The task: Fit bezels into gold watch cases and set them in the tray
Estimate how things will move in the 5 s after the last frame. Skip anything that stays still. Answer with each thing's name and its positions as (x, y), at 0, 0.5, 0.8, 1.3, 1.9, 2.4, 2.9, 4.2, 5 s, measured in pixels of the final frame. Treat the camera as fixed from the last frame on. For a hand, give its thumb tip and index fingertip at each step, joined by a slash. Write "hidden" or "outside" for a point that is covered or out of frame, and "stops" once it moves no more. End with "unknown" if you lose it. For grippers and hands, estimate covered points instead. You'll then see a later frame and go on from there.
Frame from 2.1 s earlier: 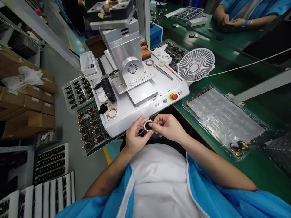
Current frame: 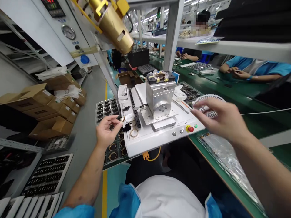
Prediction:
gold watch case: (161, 76) (162, 62) (196, 75) (205, 142) (201, 139) (198, 142) (196, 144) (197, 139) (181, 158)
gold watch case: (122, 120) (132, 86) (141, 83) (156, 77) (155, 77) (157, 77) (154, 76) (149, 75) hidden
left hand: (121, 123)/(117, 116) (141, 89)/(139, 79) (170, 67)/(166, 68) (165, 80)/(162, 79) (172, 80)/(166, 76) (172, 88)/(164, 73) (167, 91)/(162, 76) (177, 159)/(176, 152) (182, 160)/(179, 151)
right hand: (192, 112)/(193, 110) (159, 72)/(161, 64) (193, 85)/(195, 77) (208, 140)/(204, 138) (201, 138)/(199, 137) (196, 142)/(196, 140) (194, 145)/(193, 141) (189, 141)/(193, 127) (275, 184)/(279, 186)

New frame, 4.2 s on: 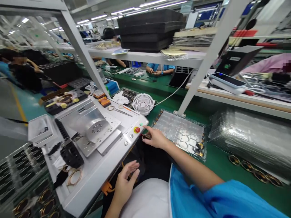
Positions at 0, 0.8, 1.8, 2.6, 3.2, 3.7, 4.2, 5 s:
gold watch case: (146, 137) (140, 165) (129, 191) (132, 194) (117, 187) (136, 184) (135, 185) (118, 180)
round black bezel insert with ribbon cable: hidden (200, 143) (130, 162) (129, 162) (118, 165) (123, 158) (130, 161) (125, 175)
left hand: (137, 169)/(137, 162) (141, 167)/(138, 158) (125, 207)/(129, 165) (129, 215)/(128, 165) (112, 197)/(117, 165) (142, 191)/(127, 165) (141, 196)/(131, 172) (120, 191)/(113, 173)
right hand: (143, 143)/(141, 128) (193, 137)/(194, 136) (132, 163)/(132, 158) (132, 159)/(127, 158) (121, 134)/(123, 135) (120, 166)/(120, 159) (124, 166)/(127, 161) (120, 177)/(128, 173)

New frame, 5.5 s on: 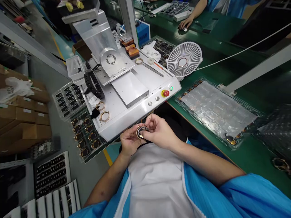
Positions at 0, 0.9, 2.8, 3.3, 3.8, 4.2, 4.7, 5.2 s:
gold watch case: (142, 133) (148, 133) hidden hidden hidden hidden hidden hidden
gold watch case: hidden hidden (94, 12) (94, 12) (94, 12) (88, 16) (121, 1) (174, 100)
gold watch case: hidden hidden hidden (78, 125) (82, 114) (52, 106) (89, 7) (84, 3)
left hand: (146, 141)/(136, 127) (151, 141)/(144, 128) (114, 123)/(108, 116) (79, 120)/(76, 120) (83, 123)/(82, 121) (55, 114)/(54, 116) (89, 8)/(76, 12) (87, 8)/(89, 27)
right hand: (141, 134)/(147, 126) (144, 132)/(152, 133) unknown

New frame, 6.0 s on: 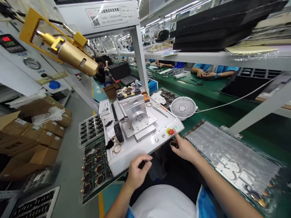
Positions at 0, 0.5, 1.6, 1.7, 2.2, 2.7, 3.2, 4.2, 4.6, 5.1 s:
gold watch case: (174, 144) (171, 146) (164, 170) (169, 177) (157, 176) (155, 171) (146, 173) (157, 174) (152, 167) (152, 170)
round black bezel insert with ribbon cable: hidden hidden (235, 177) (199, 168) (162, 154) (158, 154) (148, 153) (160, 155) (162, 162) (153, 169)
left hand: (147, 162)/(149, 161) (156, 169)/(156, 163) (165, 172)/(165, 161) (166, 178)/(171, 165) (154, 185)/(158, 157) (152, 176)/(156, 156) (147, 181)/(146, 156) (160, 181)/(160, 161) (154, 177)/(149, 154) (155, 183)/(149, 161)
right hand: (172, 146)/(171, 129) (168, 153)/(169, 137) (224, 174)/(226, 177) (202, 170)/(201, 173) (161, 155)/(158, 148) (161, 155)/(162, 158) (154, 129)/(158, 128) (156, 159)/(158, 158) (157, 162)/(162, 163) (151, 171)/(158, 166)

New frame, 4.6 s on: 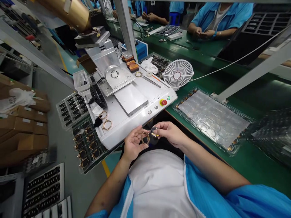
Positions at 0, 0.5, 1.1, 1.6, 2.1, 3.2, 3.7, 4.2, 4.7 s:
gold watch case: (145, 138) (146, 140) (146, 141) (146, 142) (140, 134) (139, 136) (197, 126) (242, 155) outside
round black bezel insert with ribbon cable: (155, 133) (147, 140) (146, 141) (146, 142) (140, 134) (139, 136) (197, 126) (242, 155) outside
left hand: (148, 146)/(142, 127) (149, 150)/(142, 133) (150, 152)/(142, 135) (149, 150)/(141, 136) (140, 139)/(136, 129) (145, 138)/(136, 124) (159, 143)/(156, 130) (160, 145)/(160, 140) (153, 144)/(149, 142)
right hand: (151, 133)/(155, 133) (145, 142)/(152, 136) (146, 142)/(150, 135) (141, 144)/(150, 140) (139, 128)/(147, 124) (143, 135)/(148, 135) (195, 129)/(200, 132) unknown

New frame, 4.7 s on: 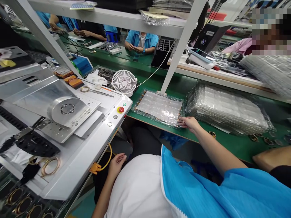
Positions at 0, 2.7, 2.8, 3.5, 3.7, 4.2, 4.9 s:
gold watch case: outside outside outside outside outside outside (130, 115)
gold watch case: hidden hidden (21, 199) (2, 196) outside hidden outside
left hand: (128, 157)/(125, 156) (21, 212)/(27, 202) (28, 196)/(23, 189) (3, 201)/outside outside unknown

